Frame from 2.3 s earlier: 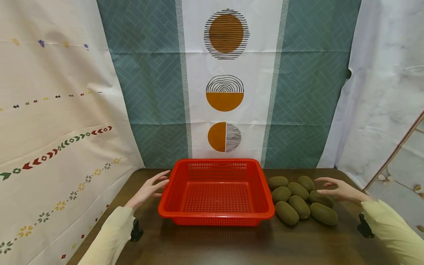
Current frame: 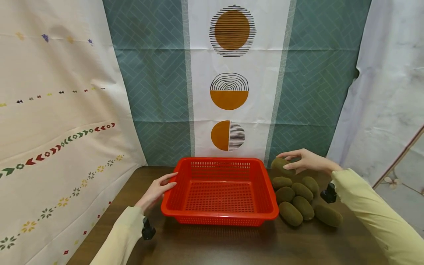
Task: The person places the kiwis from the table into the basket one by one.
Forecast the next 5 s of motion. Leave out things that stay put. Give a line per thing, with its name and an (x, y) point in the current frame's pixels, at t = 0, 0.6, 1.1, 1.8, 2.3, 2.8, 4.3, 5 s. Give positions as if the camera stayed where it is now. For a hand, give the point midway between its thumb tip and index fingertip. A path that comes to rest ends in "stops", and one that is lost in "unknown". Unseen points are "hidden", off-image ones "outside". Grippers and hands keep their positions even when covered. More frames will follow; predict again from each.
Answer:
brown kiwi: (283, 167) (247, 168) (215, 181) (195, 198) (195, 203) stops
right hand: (281, 162) (243, 164) (209, 178) (188, 195) (187, 201) (187, 202) (289, 174) (324, 200)

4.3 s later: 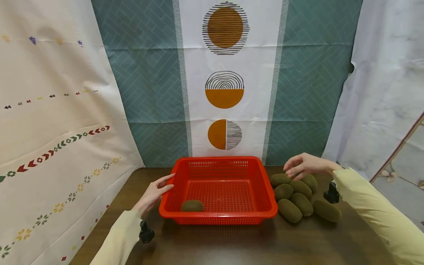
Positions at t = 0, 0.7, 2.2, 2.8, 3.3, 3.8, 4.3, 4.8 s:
brown kiwi: (327, 211) (327, 211) (317, 192) (280, 168) (239, 166) (211, 180) (198, 188) (196, 190)
right hand: (287, 172) (322, 197) (312, 186) (275, 163) (233, 163) (205, 178) (191, 186) (190, 188)

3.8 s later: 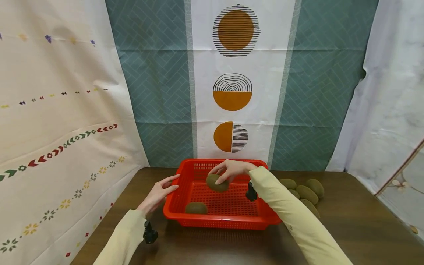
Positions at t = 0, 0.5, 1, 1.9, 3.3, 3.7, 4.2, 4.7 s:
brown kiwi: (217, 183) (203, 190) (201, 192) (197, 196) stops
right hand: (211, 180) (196, 188) (195, 190) (192, 193) (229, 157) (258, 151) (296, 158) (317, 172)

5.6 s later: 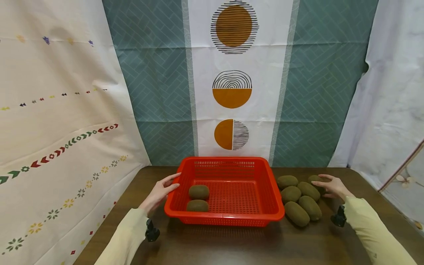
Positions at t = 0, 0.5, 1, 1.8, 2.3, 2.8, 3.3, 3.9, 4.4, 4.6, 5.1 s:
brown kiwi: (317, 184) (319, 181) (306, 173) (266, 173) (238, 184) (223, 197) (221, 207) stops
right hand: (316, 180) (316, 177) (305, 168) (264, 168) (233, 181) (217, 195) (215, 207) (215, 209) (220, 201) (223, 193) (242, 170)

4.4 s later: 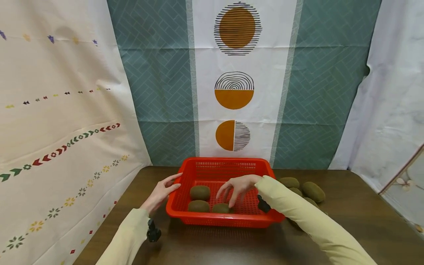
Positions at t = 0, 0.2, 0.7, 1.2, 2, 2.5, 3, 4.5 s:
brown kiwi: (313, 192) (313, 192) (313, 192) (313, 192) (313, 192) (313, 192) (313, 190) (284, 165)
right hand: (221, 202) (224, 193) (244, 171) (272, 167) (311, 179) (313, 185) (309, 188) (283, 162)

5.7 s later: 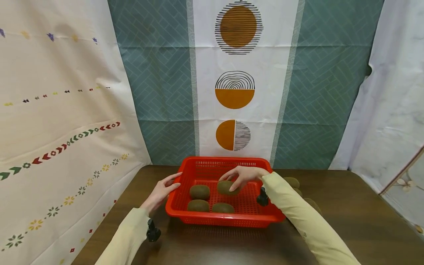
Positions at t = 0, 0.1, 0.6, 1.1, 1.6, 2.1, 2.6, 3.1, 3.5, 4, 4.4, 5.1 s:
brown kiwi: (229, 188) (228, 189) (225, 195) (221, 197) stops
right hand: (224, 186) (223, 188) (219, 193) (216, 196) (219, 191) (228, 177) (248, 164) (273, 162) (295, 174) (308, 192) (309, 200) (306, 205)

